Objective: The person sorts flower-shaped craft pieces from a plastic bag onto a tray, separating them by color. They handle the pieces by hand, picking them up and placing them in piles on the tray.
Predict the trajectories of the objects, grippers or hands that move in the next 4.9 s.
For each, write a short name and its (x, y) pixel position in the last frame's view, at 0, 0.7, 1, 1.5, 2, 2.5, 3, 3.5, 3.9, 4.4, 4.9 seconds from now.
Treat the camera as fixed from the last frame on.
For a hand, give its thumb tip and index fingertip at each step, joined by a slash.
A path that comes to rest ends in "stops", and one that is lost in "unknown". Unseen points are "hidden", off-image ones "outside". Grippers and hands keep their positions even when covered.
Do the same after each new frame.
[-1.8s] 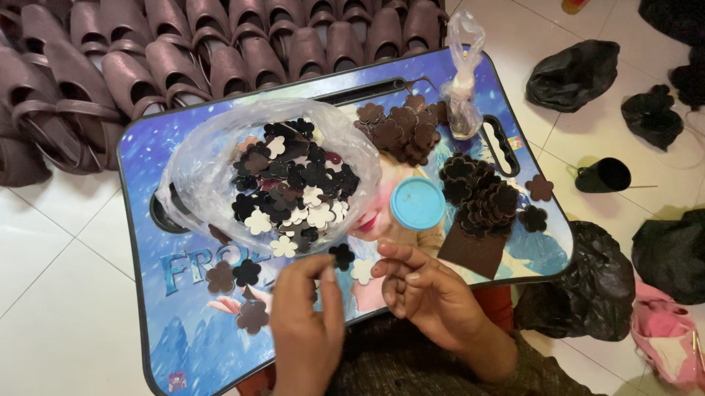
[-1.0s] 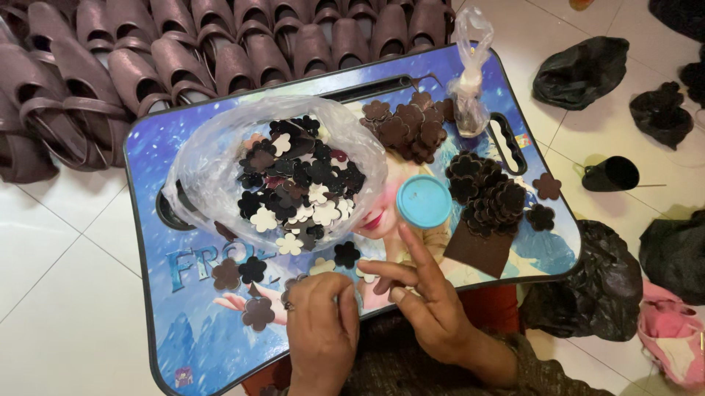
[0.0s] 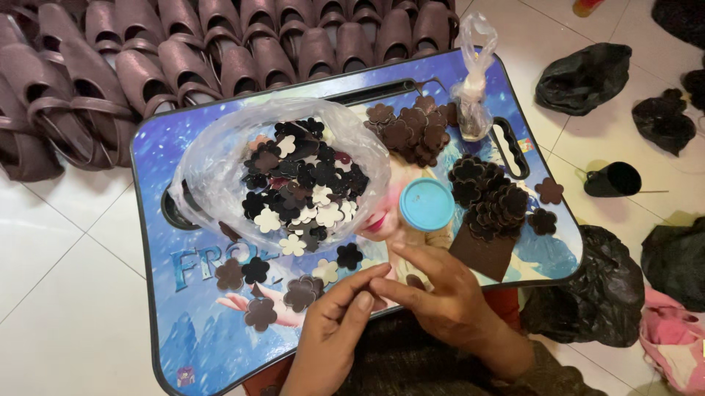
black flower cutout with white backing: (325, 271) (325, 271) (325, 271) (325, 271) (325, 271) (325, 271) (325, 271) (325, 271) (326, 282) (327, 295) (351, 287)
left hand: (373, 294)/(386, 272) (372, 299)/(367, 283) (368, 296)/(365, 284) (366, 289)/(361, 282) (349, 280)/(344, 271) (310, 279)/(309, 269) (316, 280)/(304, 275) (330, 289)/(314, 264) (291, 305)/(279, 283) (327, 300)/(317, 278) (327, 289)/(325, 281)
right hand: (403, 286)/(379, 283) (407, 293)/(380, 284) (405, 304)/(378, 284) (404, 301)/(377, 279) (410, 296)/(389, 277) (417, 270)/(416, 263) (375, 281)/(368, 248) (361, 279)/(353, 243) (334, 291)/(312, 255) (366, 296)/(362, 272) (364, 291)/(362, 246)

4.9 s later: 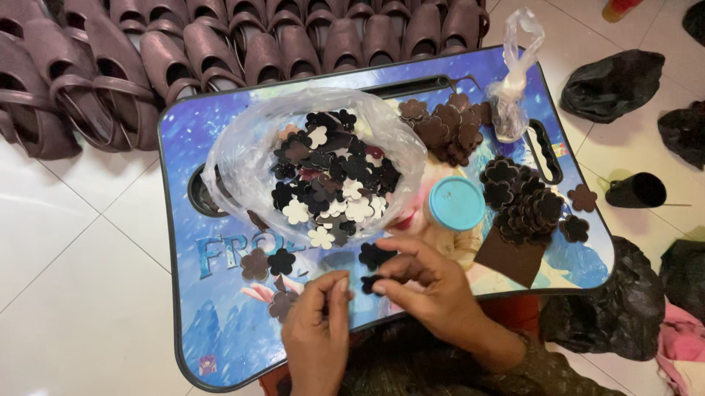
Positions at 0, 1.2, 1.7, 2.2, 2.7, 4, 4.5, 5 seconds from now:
black flower cutout with white backing: (372, 285) (356, 248) (340, 255) (349, 259) (322, 251) (358, 257) (363, 261) (401, 259)
left hand: (343, 285)/(341, 277) (350, 250)/(347, 237) (332, 262)/(326, 241) (340, 266)/(338, 253) (312, 262)/(306, 248) (340, 268)/(333, 244) (353, 272)/(334, 241) (268, 262)/(253, 241)
right hand: (381, 289)/(380, 244) (379, 238)/(378, 184) (373, 251)/(375, 203) (376, 249)/(387, 195) (332, 335)/(333, 267) (373, 248)/(381, 191) (366, 262)/(375, 201) (402, 261)/(397, 199)

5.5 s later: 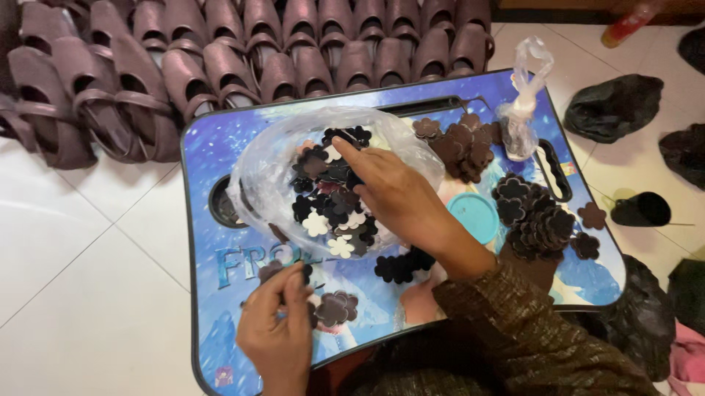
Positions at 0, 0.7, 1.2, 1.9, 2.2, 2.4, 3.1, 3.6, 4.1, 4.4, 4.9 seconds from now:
black flower cutout: hidden (344, 219) (341, 235) (380, 254) (373, 242) (373, 242) (373, 242) (383, 271) (372, 258) (374, 265) (398, 272)
left hand: (297, 276)/(294, 263) (337, 237)/(318, 214) (331, 249)/(303, 227) (364, 264)/(341, 234) (360, 259)/(345, 236) (358, 249)/(343, 231) (349, 257)/(340, 233) (367, 274)/(372, 260) (360, 267)/(354, 245) (362, 264)/(361, 261) (312, 262)/(308, 252)
right hand: (359, 189)/(340, 137) (385, 225)/(404, 164) (357, 256)/(365, 185) (391, 228)/(386, 185) (404, 238)/(413, 186) (417, 268)/(416, 206) (383, 251)/(383, 204) (384, 245)/(383, 207) (391, 255)/(392, 208) (378, 278)/(379, 222) (405, 274)/(397, 228)

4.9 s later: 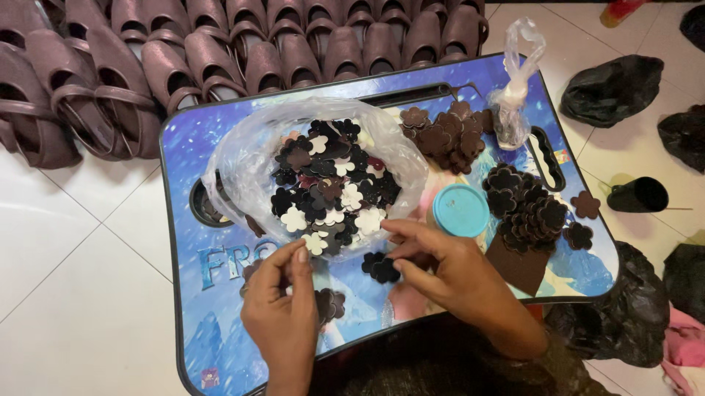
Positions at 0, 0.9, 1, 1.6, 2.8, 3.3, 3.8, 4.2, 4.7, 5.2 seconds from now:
dark gray flower cutout: hidden hidden hidden (325, 216) (333, 237) (339, 238) (337, 229) (340, 237) stops
left hand: (302, 257)/(298, 247) (312, 258)/(301, 243) (311, 256)/(299, 241) (323, 235)/(308, 208) (323, 244)/(318, 231) (331, 248)/(324, 236) (322, 247)/(320, 234) (304, 245)/(298, 230) (309, 249)/(302, 234) (307, 254)/(294, 234)
right hand: (397, 267)/(388, 221) (323, 198)/(289, 161) (327, 189)/(314, 140) (328, 200)/(322, 160) (346, 241)/(339, 189) (346, 250)/(342, 189) (355, 242)/(346, 192) (390, 261)/(377, 204) (353, 217)/(334, 173) (328, 226)/(317, 174)

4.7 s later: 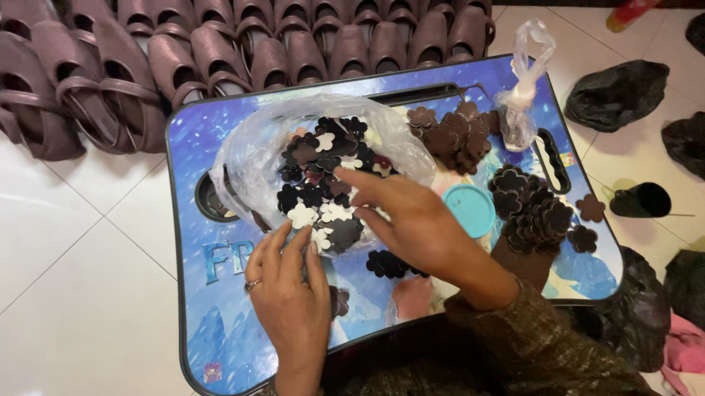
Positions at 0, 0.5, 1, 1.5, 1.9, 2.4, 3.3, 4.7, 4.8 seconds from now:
black flower cutout: hidden hidden hidden (322, 220) (334, 228) (401, 262) hidden hidden hidden
black flower cutout: hidden hidden hidden hidden hidden hidden (348, 221) (396, 268) (396, 264)
left hand: (312, 247)/(305, 232) (309, 252)/(297, 232) (304, 227)/(294, 209) (308, 226)/(315, 229) (337, 235)/(339, 240) (293, 199)/(274, 180) (332, 227)/(313, 199) (311, 199)/(289, 181) (309, 201)/(294, 189)
right hand: (357, 215)/(339, 171) (331, 224)/(321, 172) (359, 187)/(366, 130) (338, 227)/(344, 156) (344, 227)/(339, 171) (373, 250)/(350, 215) (350, 202)/(343, 165) (399, 276)/(362, 241) (394, 265)/(363, 229)

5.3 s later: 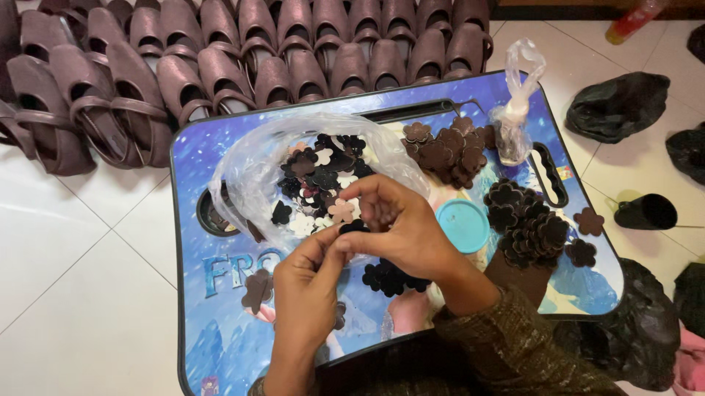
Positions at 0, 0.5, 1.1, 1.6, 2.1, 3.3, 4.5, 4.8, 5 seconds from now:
black flower cutout: (352, 229) (351, 229) (340, 228) (394, 270) stops
dark flower cutout: hidden hidden hidden hidden hidden (346, 210) (349, 226) (345, 217) (344, 222)
left hand: (344, 242)/(347, 229) (339, 246)/(334, 232) (326, 238)/(329, 233) (313, 240)/(309, 235) (319, 232)/(315, 221) (338, 222)/(344, 217) (344, 236)/(344, 232) (331, 229)/(328, 223) (332, 227)/(326, 213)
right hand: (342, 244)/(341, 201) (356, 219)/(348, 176) (372, 226)/(360, 156) (388, 279)/(362, 243) (375, 232)/(362, 203) (354, 221)/(352, 169) (355, 215)/(350, 170) (350, 231)/(353, 164) (353, 237)/(347, 175)

